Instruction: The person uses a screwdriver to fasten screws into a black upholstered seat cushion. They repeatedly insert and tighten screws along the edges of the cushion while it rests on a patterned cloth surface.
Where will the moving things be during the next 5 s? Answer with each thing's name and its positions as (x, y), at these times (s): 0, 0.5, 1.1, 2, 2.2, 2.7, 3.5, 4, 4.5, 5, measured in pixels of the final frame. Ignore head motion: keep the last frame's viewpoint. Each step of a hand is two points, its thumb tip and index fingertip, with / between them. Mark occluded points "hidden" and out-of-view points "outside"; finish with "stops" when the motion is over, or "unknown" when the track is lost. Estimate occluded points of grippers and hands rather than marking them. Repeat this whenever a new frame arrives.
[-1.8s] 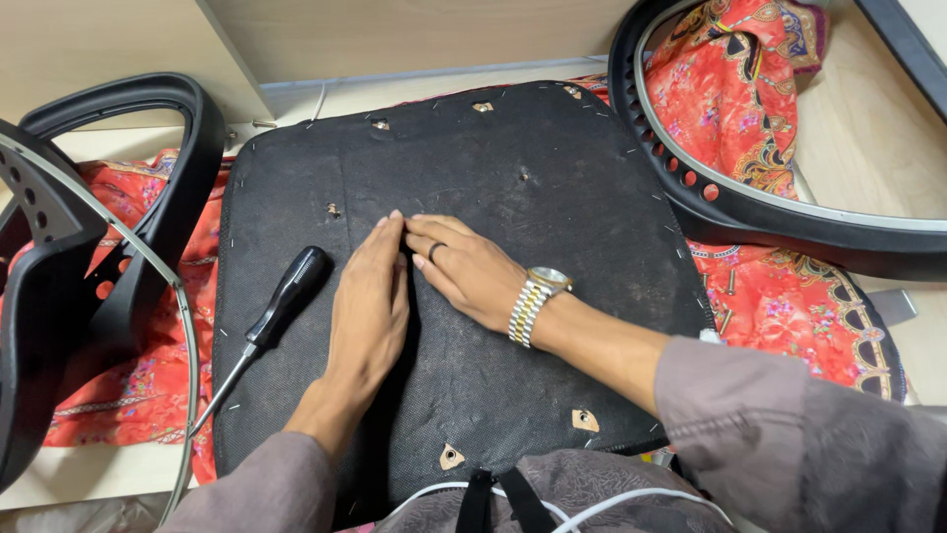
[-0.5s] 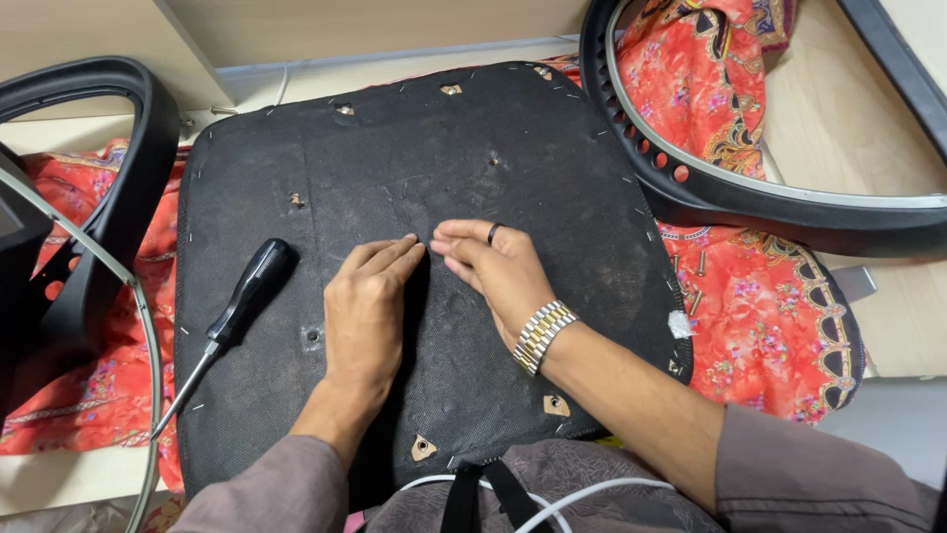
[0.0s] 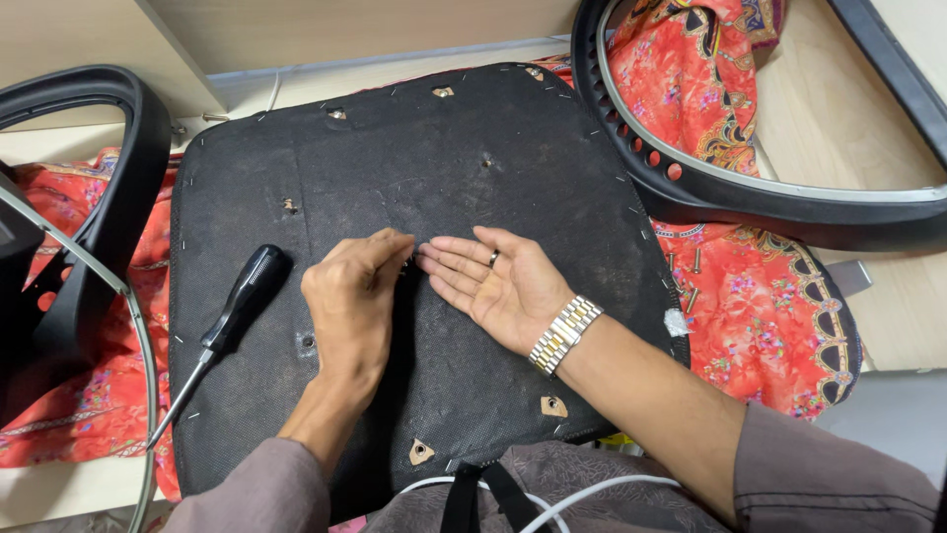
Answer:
bunch of small metal screws: (408, 259) (406, 262) (442, 252) (490, 239) (494, 231) (675, 246) (663, 244) (656, 242) (688, 248) (687, 207)
left hand: (408, 254)/(412, 236) (405, 277)/(393, 245) (440, 262)/(431, 227) (467, 260)/(412, 218) (516, 254)/(464, 207) (625, 234)/(574, 178) (713, 245)/(707, 198) (623, 174)/(631, 151) (604, 245)/(612, 221) (597, 265)/(609, 230)
right hand: (482, 232)/(436, 242) (508, 226)/(467, 225) (531, 232)/(490, 232) (726, 221)/(689, 222) (728, 236)/(694, 234) (704, 228)/(668, 222) (694, 217)/(659, 208) (690, 224)/(658, 211) (705, 227)/(703, 228) (660, 184)/(660, 206)

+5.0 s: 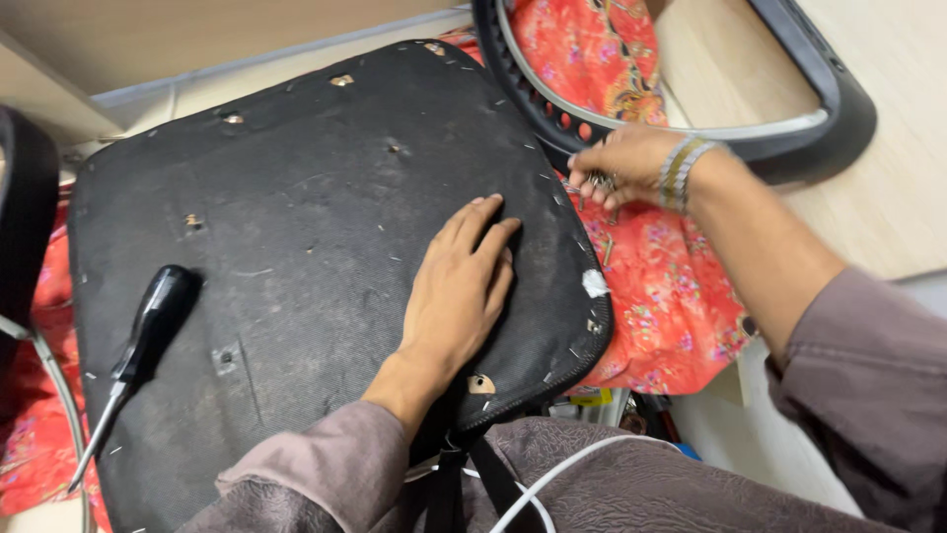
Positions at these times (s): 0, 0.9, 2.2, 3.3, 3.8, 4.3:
black upholstered seat cushion: (329, 264) (329, 264) (329, 264) (341, 274) (314, 213) (308, 222)
black-handled screwdriver: (133, 364) (133, 364) (5, 475) outside stops
left hand: (505, 259)/(511, 222) (500, 253)/(499, 216) (58, 484)/(57, 483) (118, 334)/(100, 379) (100, 334)/(105, 386) (181, 390)/(161, 432)
right hand: (571, 162)/(574, 184) (573, 85)/(567, 74) (527, 182)/(555, 181) (510, 119)/(566, 157) (476, 4)/(533, 52) outside/(418, 9)

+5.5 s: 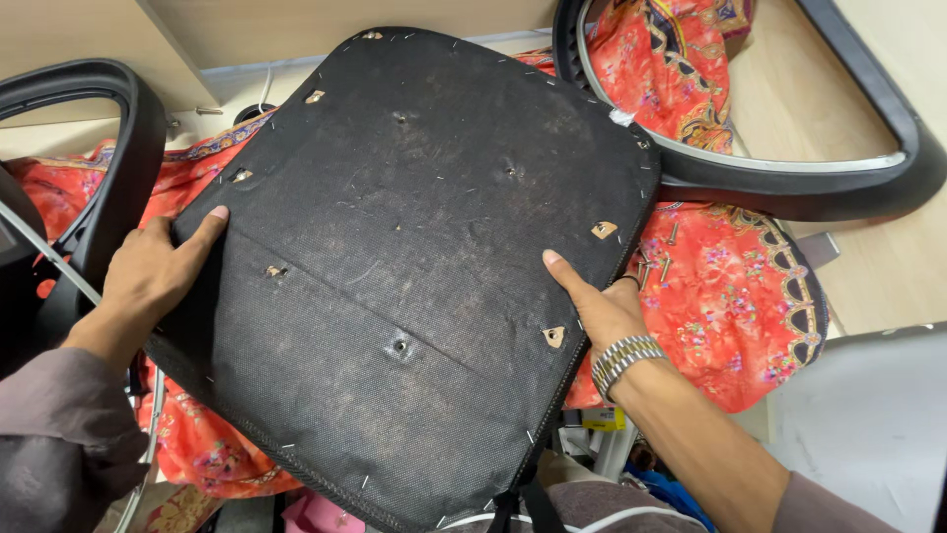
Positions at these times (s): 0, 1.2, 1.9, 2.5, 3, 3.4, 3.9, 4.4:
black upholstered seat cushion: (414, 259) (428, 230) (420, 243) (422, 256) (408, 253) (404, 245) (398, 208) (407, 220)
left hand: (220, 216)/(169, 226) (257, 371)/(275, 412) (281, 362)/(246, 397) (245, 274)/(234, 298) (217, 238)/(235, 256) (198, 221)/(212, 257) (176, 236)/(213, 229) (261, 373)/(309, 360)
right hand: (550, 259)/(574, 253) (534, 62)/(544, 78) (537, 114)/(543, 106) (645, 266)/(686, 257) (624, 250)/(663, 254) (644, 217)/(675, 202) (673, 123)/(694, 112) (599, 64)/(593, 52)

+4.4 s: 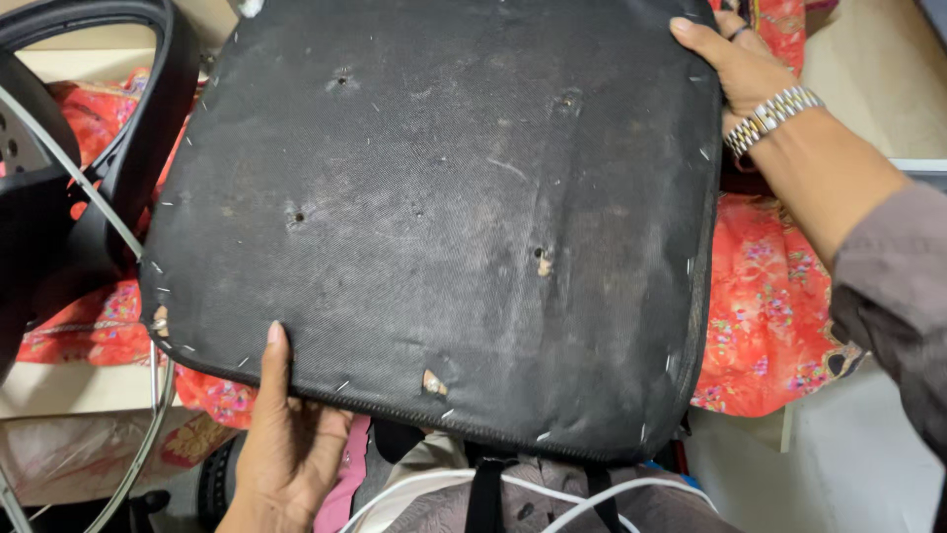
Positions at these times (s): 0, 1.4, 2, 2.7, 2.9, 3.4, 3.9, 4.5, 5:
black upholstered seat cushion: (444, 190) (419, 209) (426, 179) stops
black-handled screwdriver: (154, 370) (154, 370) (108, 307) (306, 314) (447, 273) (575, 242) (655, 241) (665, 236) (562, 232)
left hand: (273, 334)/(323, 322) (85, 313)/(93, 333) (150, 310)/(120, 329) (308, 300)/(271, 256) (444, 275)/(433, 225) (523, 309)/(520, 225) (532, 378)/(542, 293) (487, 320)/(456, 265) (470, 321)/(467, 300)
right hand: (681, 25)/(674, 10) (620, 150)/(643, 107) (638, 200)/(673, 152) (606, 265)/(622, 212) (553, 294)/(554, 256) (608, 194)/(596, 206) (712, 196)/(702, 215) (720, 199)/(719, 205) (574, 206)/(584, 190)

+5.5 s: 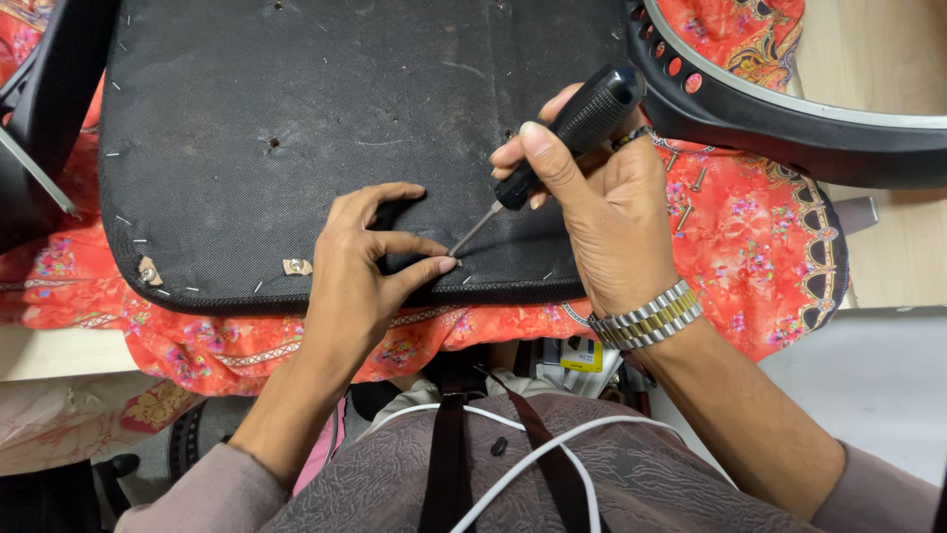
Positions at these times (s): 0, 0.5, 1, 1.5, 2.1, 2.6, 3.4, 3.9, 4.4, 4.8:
black-handled screwdriver: (530, 175) (503, 180) (462, 168) (439, 212) (448, 251) (415, 308) (456, 213) (442, 287) (393, 209) (382, 221)
left hand: (448, 268)/(444, 243) (447, 263)/(443, 242) (432, 256)/(441, 228) (441, 267)/(448, 246) (437, 284)/(445, 275) (430, 286)/(412, 296) (441, 286)/(439, 279) (433, 294)/(421, 294) (438, 283)/(424, 272) (435, 281)/(420, 258)
right hand: (533, 133)/(549, 114) (478, 166)/(502, 122) (432, 199)/(423, 156) (440, 143)/(404, 206) (433, 194)/(434, 280) (397, 267)/(408, 313) (409, 222)/(416, 259) (410, 329)/(448, 331) (362, 226)/(376, 261) (362, 231)/(384, 280)

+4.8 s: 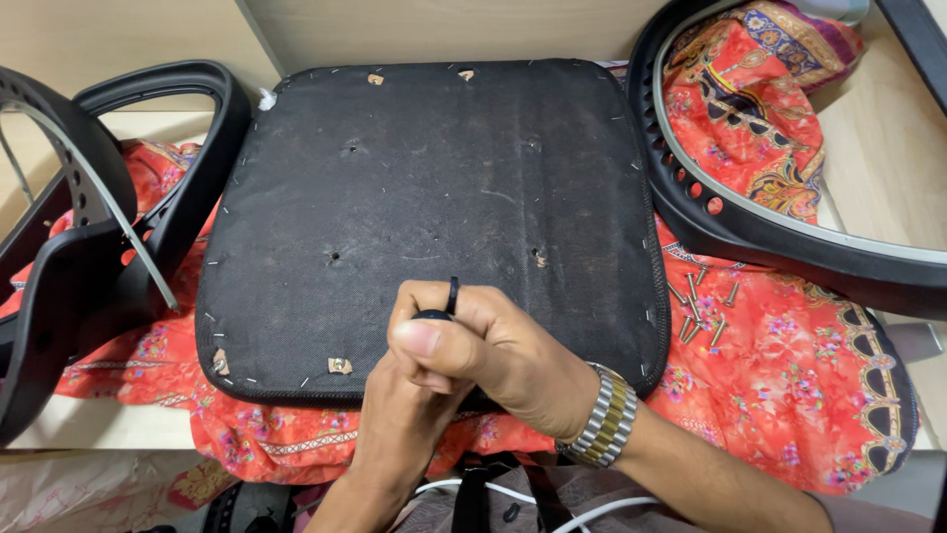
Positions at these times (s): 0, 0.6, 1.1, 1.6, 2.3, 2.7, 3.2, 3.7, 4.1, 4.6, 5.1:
black-handled screwdriver: (432, 326) (468, 376) (443, 356) (475, 406) (470, 319) (491, 327) (488, 312) (497, 298) (475, 297) (495, 295) (471, 274)
left hand: (474, 375)/(462, 353) (474, 386)/(478, 384) (473, 376)/(466, 378) (470, 391)/(464, 380) (485, 368)/(484, 358) (491, 375)/(488, 359) (493, 415)/(488, 351) (499, 374)/(490, 336) (500, 357)/(493, 338) (506, 360)/(495, 341) (500, 352)/(486, 337)
right hand: (416, 334)/(430, 372) (439, 354)/(468, 396) (440, 316)/(433, 366) (434, 344)/(471, 424) (492, 267)/(456, 299) (493, 275)/(463, 332) (489, 254)/(463, 323) (496, 236)/(476, 306) (471, 241)/(449, 303) (481, 228)/(470, 314) (444, 261)/(446, 298)

